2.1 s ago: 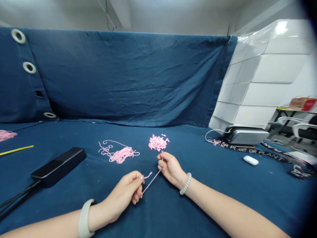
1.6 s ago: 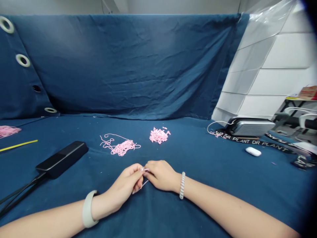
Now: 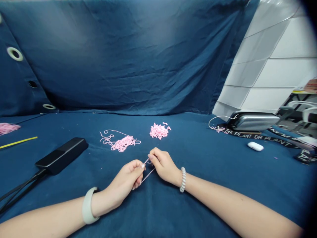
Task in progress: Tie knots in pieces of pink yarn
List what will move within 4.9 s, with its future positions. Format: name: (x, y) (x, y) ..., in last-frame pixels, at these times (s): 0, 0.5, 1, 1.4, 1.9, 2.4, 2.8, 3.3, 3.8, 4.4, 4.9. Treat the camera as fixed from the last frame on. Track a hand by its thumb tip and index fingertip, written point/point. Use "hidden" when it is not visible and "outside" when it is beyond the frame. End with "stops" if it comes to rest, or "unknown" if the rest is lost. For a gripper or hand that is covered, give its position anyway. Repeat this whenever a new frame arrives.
pink yarn strand: (147, 177) (148, 176) (150, 176) (152, 176) (158, 172) (153, 167) (139, 174) (133, 169) (134, 171) (133, 175) (146, 150)
left hand: (146, 164)/(142, 173) (143, 161)/(143, 171) (143, 161)/(144, 169) (146, 163)/(146, 170) (146, 164)/(146, 172) (146, 163)/(144, 170) (140, 160)/(140, 165) (139, 158)/(138, 165) (142, 161)/(142, 168) (140, 158)/(139, 168) (142, 160)/(146, 165)
right hand: (149, 155)/(151, 160) (150, 156)/(156, 162) (162, 167)/(164, 170) (170, 159)/(174, 162) (178, 148)/(186, 150) (169, 148)/(176, 150) (146, 162)/(146, 169) (142, 156)/(137, 158) (139, 156)/(132, 150) (136, 163)/(131, 160) (149, 134)/(151, 142)

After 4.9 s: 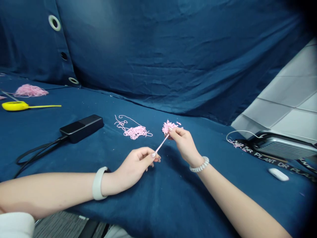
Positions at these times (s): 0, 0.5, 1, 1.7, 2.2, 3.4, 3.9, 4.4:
pink yarn strand: (161, 144) (153, 151) (154, 152) (157, 153) (156, 159) (163, 150) (157, 152) (156, 147)
left hand: (157, 153)/(159, 159) (156, 151)/(156, 161) (153, 144)/(153, 144) (159, 153)/(156, 153) (164, 159)/(160, 162) (162, 158)/(161, 162) (158, 154)/(161, 156) (157, 146)/(149, 142)
right hand: (167, 129)/(167, 137) (152, 151)/(158, 160) (159, 144)/(159, 151) (160, 147)/(157, 150) (156, 153)/(156, 153) (169, 138)/(171, 148) (156, 149)/(160, 158) (158, 148)/(158, 154)

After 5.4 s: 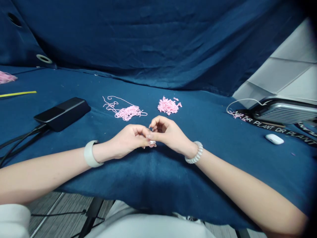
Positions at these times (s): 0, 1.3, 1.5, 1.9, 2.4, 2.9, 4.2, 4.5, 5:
pink yarn strand: (152, 141) (149, 130) (147, 131) (149, 135) (151, 139) (149, 136) hidden (151, 134) (150, 128)
left hand: (155, 142)/(152, 141) (150, 129)/(146, 130) (150, 129)/(145, 131) (152, 134)/(149, 137) (154, 138)/(152, 139) (152, 133)/(147, 133) (151, 128)/(147, 132) (150, 128)/(151, 134) (151, 128)/(149, 131)
right hand: (146, 134)/(152, 130) (153, 130)/(154, 136) (151, 136)/(154, 142) (154, 134)/(152, 136) (155, 138)/(154, 143) (154, 136)/(154, 139) (150, 154)/(152, 160) (151, 134)/(155, 139) (154, 127)/(157, 131)

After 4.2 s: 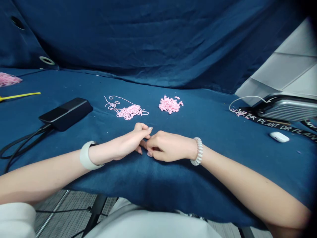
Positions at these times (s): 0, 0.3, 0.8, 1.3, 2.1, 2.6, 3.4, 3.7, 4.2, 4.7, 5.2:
pink yarn strand: hidden (152, 132) (151, 126) (152, 127) (150, 121) (148, 123) (151, 127) stops
left hand: (152, 127)/(148, 131) (151, 127)/(153, 132) (152, 126)/(150, 130) (152, 127)/(150, 131) (148, 120)/(146, 122) (150, 121)/(149, 127) (152, 129)/(149, 130) (151, 126)/(148, 124) (151, 128)/(149, 128) (150, 125)/(150, 126) (151, 128)/(150, 125)
right hand: (151, 153)/(154, 159) (152, 132)/(157, 137) (155, 126)/(158, 130) (157, 127)/(158, 131) (153, 123)/(153, 128) stops

